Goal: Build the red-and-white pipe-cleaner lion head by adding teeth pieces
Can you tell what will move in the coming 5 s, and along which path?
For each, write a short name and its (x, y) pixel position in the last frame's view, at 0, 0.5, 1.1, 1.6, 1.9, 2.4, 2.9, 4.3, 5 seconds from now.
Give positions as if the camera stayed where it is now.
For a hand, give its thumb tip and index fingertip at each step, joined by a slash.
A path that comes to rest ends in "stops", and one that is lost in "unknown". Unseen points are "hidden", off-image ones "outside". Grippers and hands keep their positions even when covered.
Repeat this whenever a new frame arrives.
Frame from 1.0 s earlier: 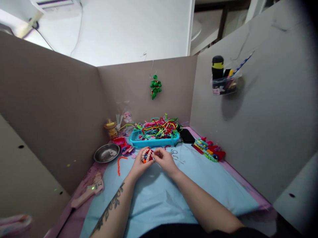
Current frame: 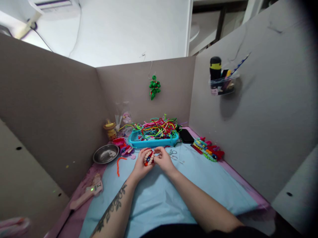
left hand: (153, 163)/(152, 151) (152, 163)/(152, 151) (152, 164)/(154, 153) (152, 165)/(154, 153) (152, 164)/(154, 153) (151, 160)/(147, 149) (153, 164)/(151, 151) (141, 152)/(146, 148) (146, 156)/(147, 152)
right hand: (155, 158)/(155, 151) (155, 157)/(155, 151) (156, 159)/(158, 153) (157, 159)/(158, 153) (157, 158)/(159, 152) (152, 158)/(152, 156) (153, 155)/(155, 157) (155, 151)/(154, 149) (152, 157)/(152, 154)

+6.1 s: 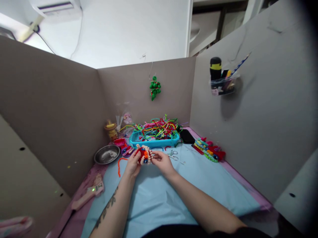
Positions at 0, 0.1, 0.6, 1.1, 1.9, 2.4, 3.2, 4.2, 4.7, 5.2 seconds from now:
red-and-white pipe-cleaner lion head: (145, 155) (145, 155) (146, 155) (145, 154) (146, 154) (144, 157) (149, 154) (150, 150) (144, 152) (148, 154)
left hand: (142, 152)/(142, 148) (142, 152)/(142, 148) (147, 157)/(145, 152) (145, 155)/(143, 150) (145, 154)/(145, 149) (141, 151)/(146, 150) (146, 158)/(145, 148) (147, 156)/(143, 147) (140, 153)/(140, 151) (147, 156)/(143, 147)
right hand: (151, 160)/(150, 153) (150, 160)/(150, 155) (152, 157)/(154, 154) (152, 157)/(154, 154) (152, 157)/(154, 155) (150, 160)/(150, 159) (149, 161)/(149, 155) (152, 156)/(152, 153) (155, 155)/(157, 151) (156, 153)/(156, 149)

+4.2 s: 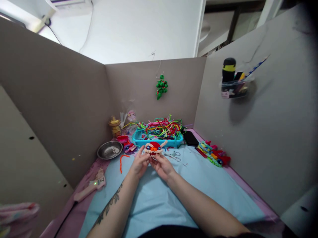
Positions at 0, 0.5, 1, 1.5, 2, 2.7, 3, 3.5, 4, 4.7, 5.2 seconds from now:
red-and-white pipe-cleaner lion head: (154, 149) (147, 150) (151, 153) (150, 153) (151, 153) (151, 154) (150, 153) (152, 153) (154, 154) (152, 153) (150, 151)
left hand: (150, 155)/(146, 145) (144, 150)/(143, 148) (150, 155)/(146, 145) (152, 157)/(147, 146) (152, 157)/(149, 146) (153, 157)/(149, 147) (151, 156)/(148, 146) (152, 157)/(149, 146) (156, 162)/(152, 146) (152, 157)/(149, 146) (150, 155)/(147, 144)
right hand: (155, 155)/(155, 152) (158, 154)/(160, 150) (159, 152)/(160, 148) (158, 155)/(156, 155) (159, 155)/(156, 156) (159, 156)/(155, 157) (160, 157)/(154, 156) (158, 155)/(157, 156) (159, 159)/(163, 153) (158, 155)/(159, 153) (158, 155)/(157, 156)

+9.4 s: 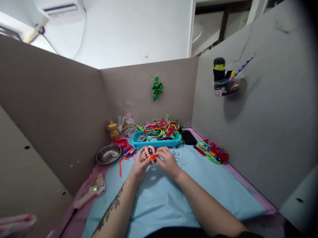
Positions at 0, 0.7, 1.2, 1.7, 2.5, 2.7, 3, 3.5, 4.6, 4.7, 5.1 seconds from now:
red-and-white pipe-cleaner lion head: (150, 154) (151, 158) (150, 161) (149, 161) (149, 161) (149, 161) (149, 160) (148, 162) (147, 159) (146, 158) (148, 160)

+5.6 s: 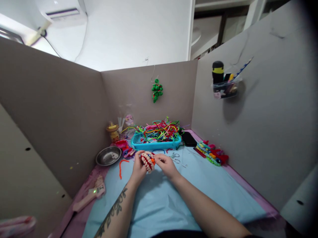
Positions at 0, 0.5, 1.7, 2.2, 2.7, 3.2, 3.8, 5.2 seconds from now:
red-and-white pipe-cleaner lion head: (148, 161) (147, 160) (149, 155) (149, 155) (150, 155) (149, 156) (149, 158) (151, 153)
left hand: (151, 163)/(145, 152) (151, 163)/(144, 151) (148, 158)/(145, 149) (147, 157)/(145, 148) (144, 155)/(143, 148) (144, 155)/(144, 149) (145, 157)/(143, 150) (142, 154)/(143, 151)
right hand: (154, 159)/(152, 161) (153, 160)/(154, 159) (154, 161)/(153, 154) (153, 162)/(153, 155) (154, 161)/(152, 156) (155, 159)/(153, 156) (155, 157)/(154, 156) (158, 157)/(158, 149)

